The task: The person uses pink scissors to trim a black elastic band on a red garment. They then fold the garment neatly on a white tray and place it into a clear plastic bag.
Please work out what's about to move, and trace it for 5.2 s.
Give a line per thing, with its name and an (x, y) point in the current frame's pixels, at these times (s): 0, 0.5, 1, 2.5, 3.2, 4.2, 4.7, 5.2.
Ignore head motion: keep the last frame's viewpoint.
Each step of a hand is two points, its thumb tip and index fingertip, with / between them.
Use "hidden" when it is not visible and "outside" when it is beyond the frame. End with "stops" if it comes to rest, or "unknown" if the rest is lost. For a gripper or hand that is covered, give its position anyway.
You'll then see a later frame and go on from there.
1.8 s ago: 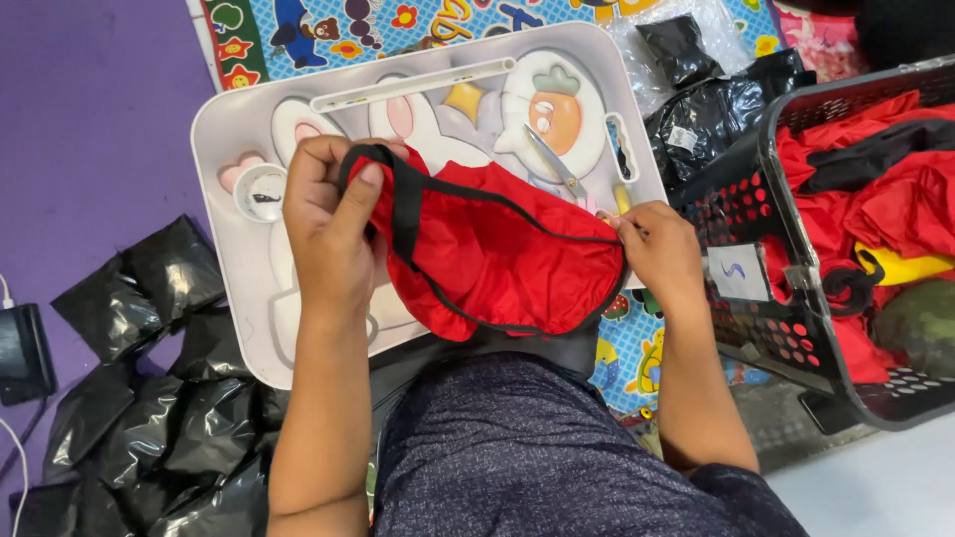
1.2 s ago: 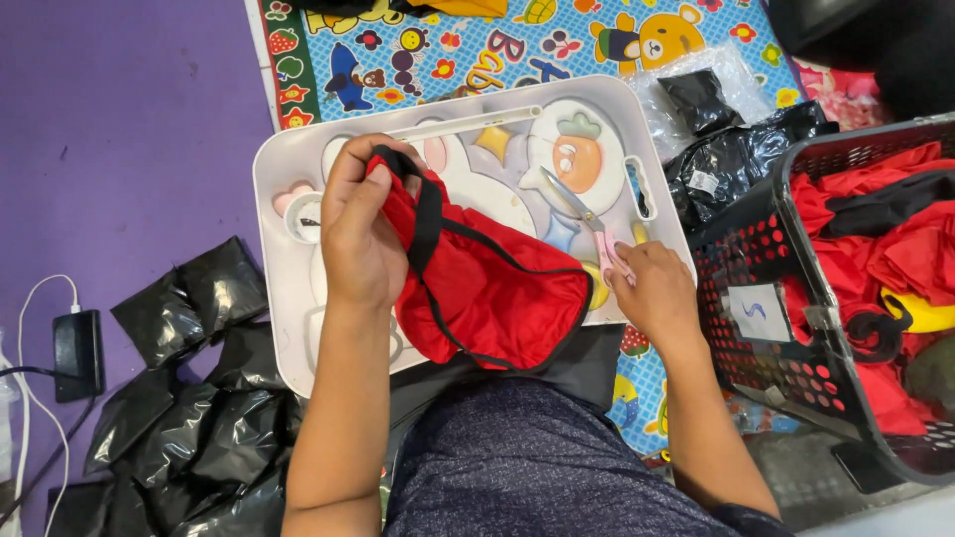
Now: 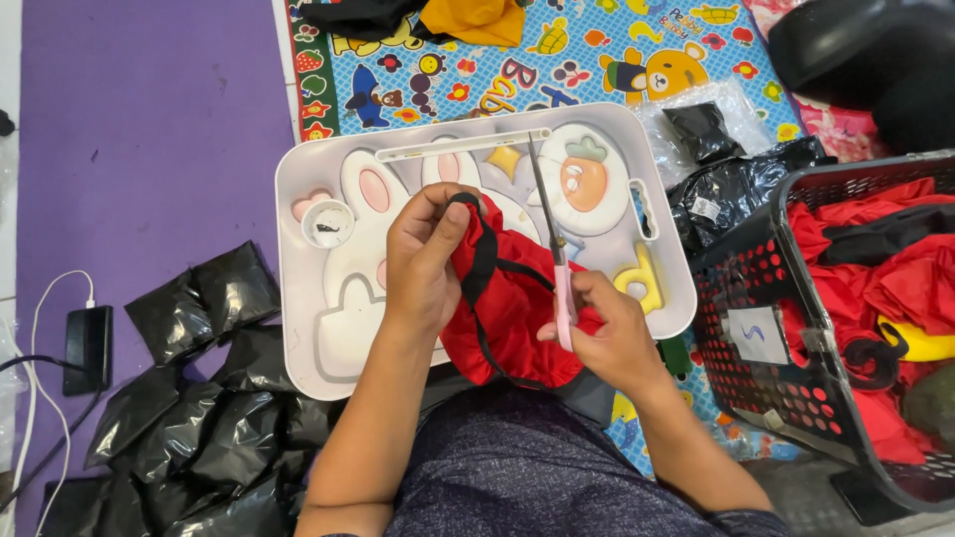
red garment with black trim: (507, 295) (505, 306) (505, 314) (509, 323) (506, 322) (506, 326) (504, 318) (504, 316)
pink-handled scissors: (558, 254) (548, 280) (548, 280) (565, 269) (594, 262) (570, 274) (616, 257) (566, 206)
left hand: (462, 199)/(469, 207) (454, 206)/(464, 209) (459, 217)/(469, 215) (467, 228)/(477, 220) (466, 228)/(481, 228) (466, 237)/(479, 230) (483, 243)/(470, 225) (515, 260)/(511, 252)
right hand: (537, 331)/(558, 295) (542, 341)/(563, 304) (563, 328)/(568, 300) (593, 316)/(597, 289) (610, 315)/(612, 288) (592, 319)/(598, 297) (592, 327)/(613, 307) (518, 281)/(554, 265)

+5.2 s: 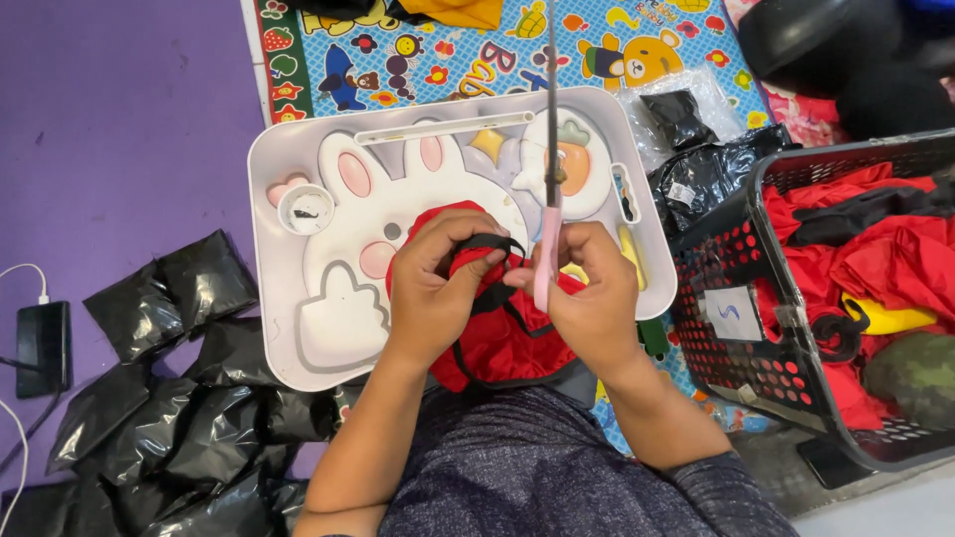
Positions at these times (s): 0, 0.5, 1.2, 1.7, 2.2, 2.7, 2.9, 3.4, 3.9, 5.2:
pink-handled scissors: (552, 194) (551, 172) (555, 264) (535, 285) (531, 283) (530, 282) (564, 263) (582, 223) (552, 180) (558, 150)
left hand: (504, 248)/(499, 240) (500, 247)/(495, 237) (466, 226)/(460, 215) (469, 226)/(463, 217) (474, 236)/(467, 223) (470, 232)/(463, 221) (457, 227)/(452, 217) (455, 229)/(455, 227) (477, 250)/(488, 249) (456, 255)/(463, 251)
right hand: (506, 270)/(542, 254) (509, 246)/(526, 230) (539, 339)/(561, 308) (533, 352)/(555, 316) (528, 350)/(546, 318) (525, 349)/(537, 323) (546, 335)/(565, 310) (542, 294)/(566, 268) (511, 263)/(531, 239) (507, 227)/(531, 210)

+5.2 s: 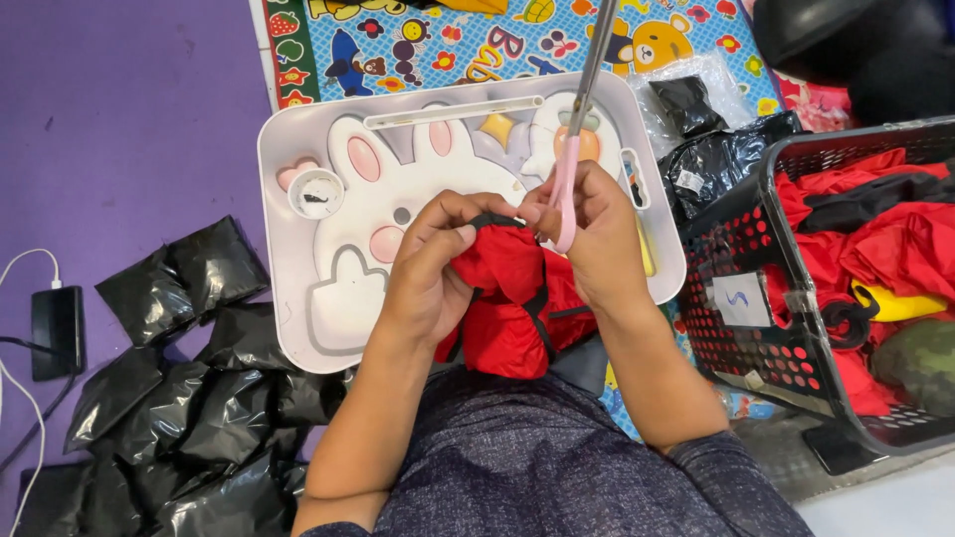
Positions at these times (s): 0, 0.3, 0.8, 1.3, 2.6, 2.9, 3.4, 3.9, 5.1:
pink-handled scissors: (575, 130) (598, 166) (570, 233) (566, 266) (577, 273) (591, 280) (573, 289) (569, 283) (579, 274)
left hand: (471, 233)/(478, 230) (441, 207)/(449, 214) (442, 215)/(453, 224) (451, 215)/(454, 222) (478, 238)/(486, 242) (483, 240)/(487, 242) (483, 246)/(488, 244) (480, 242)/(484, 242) (475, 242)/(482, 242)
right hand: (522, 207)/(546, 191) (546, 251)/(570, 225) (543, 316)/(559, 270) (581, 328)/(582, 293) (613, 326)/(602, 304) (606, 341)/(611, 322) (611, 348)/(600, 323) (612, 341)/(595, 316) (613, 330)/(603, 314)

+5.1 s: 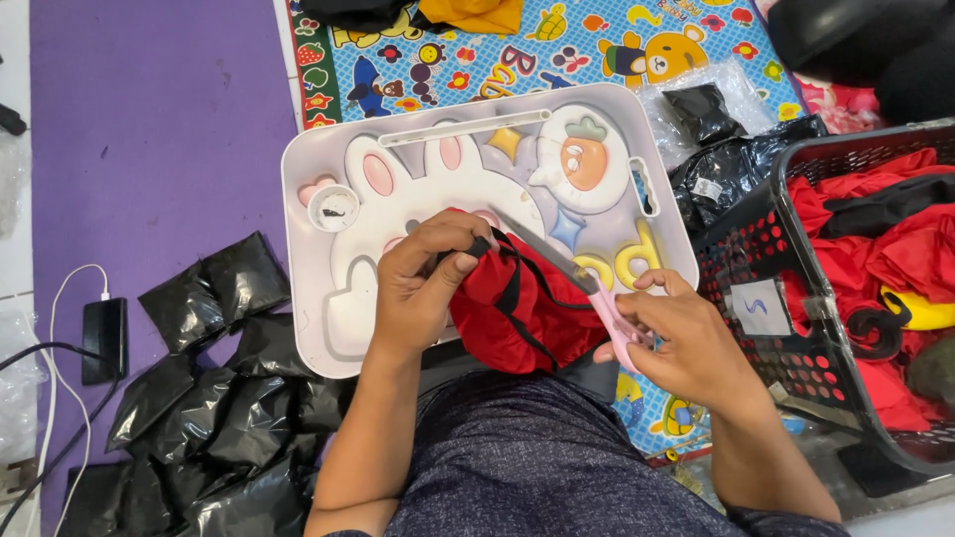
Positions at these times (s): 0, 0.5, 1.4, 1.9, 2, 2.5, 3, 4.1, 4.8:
pink-handled scissors: (586, 282) (576, 296) (579, 294) (623, 245) (619, 228) (594, 223) (583, 226) (572, 207) (572, 207)
left hand: (476, 251)/(483, 252) (480, 254)/(484, 251) (484, 251)/(489, 250) (474, 234)/(483, 237) (462, 228)/(475, 231) (485, 245)/(481, 243) (474, 250)/(490, 249) (512, 255)/(502, 247) (518, 253)/(511, 248)
right hand: (622, 337)/(611, 320) (612, 351)/(602, 330) (612, 349)/(606, 323) (629, 315)/(630, 289) (635, 294)/(634, 268) (619, 268)/(629, 255) (609, 267)/(622, 251) (529, 256)/(533, 249) (532, 244)/(526, 248)

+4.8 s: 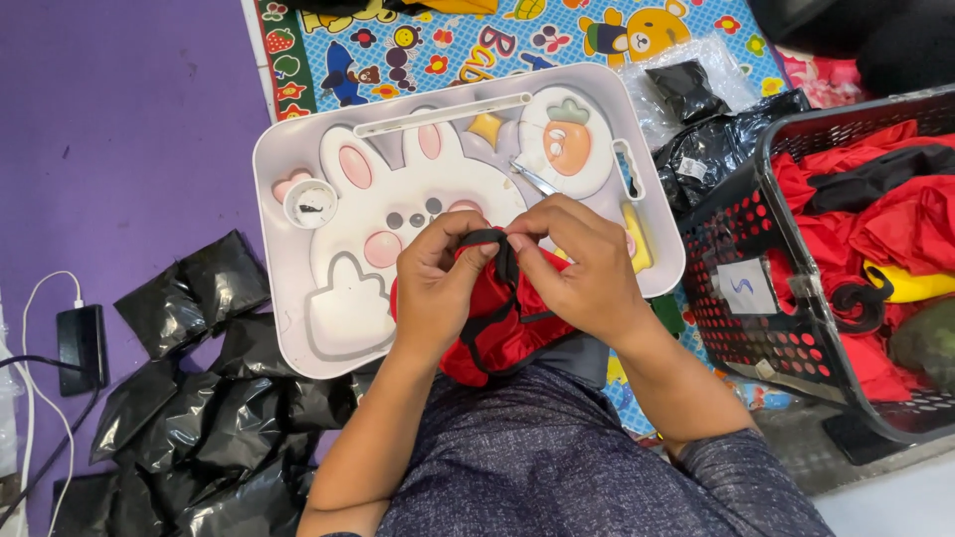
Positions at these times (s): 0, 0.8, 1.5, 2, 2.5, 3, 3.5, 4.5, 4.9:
pink-handled scissors: (546, 188) (546, 188) (575, 212) (595, 195) (585, 247) (562, 260) (559, 262) (549, 260) (549, 265)
left hand: (501, 242)/(493, 237) (494, 239)/(484, 235) (471, 223)/(475, 213) (491, 248)/(482, 213) (490, 243)/(482, 222) (490, 247)/(482, 226) (487, 249)/(477, 229) stops
right hand: (515, 233)/(508, 237) (544, 228)/(543, 235) (600, 259)/(610, 240) (616, 255)/(602, 234) (593, 292)/(609, 271) (594, 299)/(591, 277) (595, 289)/(593, 281) (589, 294)/(582, 285) (588, 289)/(584, 287)

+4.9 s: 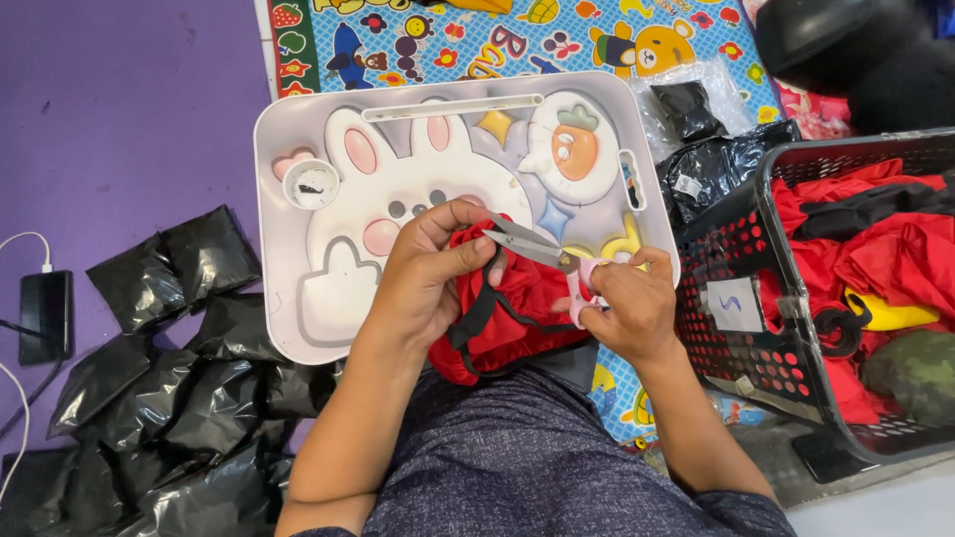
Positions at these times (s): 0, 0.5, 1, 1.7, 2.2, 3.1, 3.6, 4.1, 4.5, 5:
red garment with black trim: (507, 306) (505, 299) (504, 303) (507, 295) (503, 295) (503, 293) (500, 291) (495, 289) (500, 293) (489, 259)
pink-handled scissors: (566, 261) (573, 258) (563, 262) (604, 248) (574, 271) (598, 205) (586, 195) stops
left hand: (492, 244)/(488, 222) (490, 240)/(481, 218) (491, 237)/(484, 215) (489, 233)/(474, 214) (491, 231)/(482, 228) (472, 225)/(472, 222) (476, 237)/(474, 222) (502, 247)/(504, 234) (469, 238)/(480, 237) (340, 232)/(342, 267)
right hand: (590, 289)/(587, 287) (580, 296)/(587, 286) (588, 294)/(584, 289) (572, 309)/(604, 277) (598, 319)/(596, 299) (612, 252)/(624, 236) (612, 237)/(614, 231) (551, 254)/(560, 224) (566, 256)/(560, 251) (631, 262)/(644, 267)

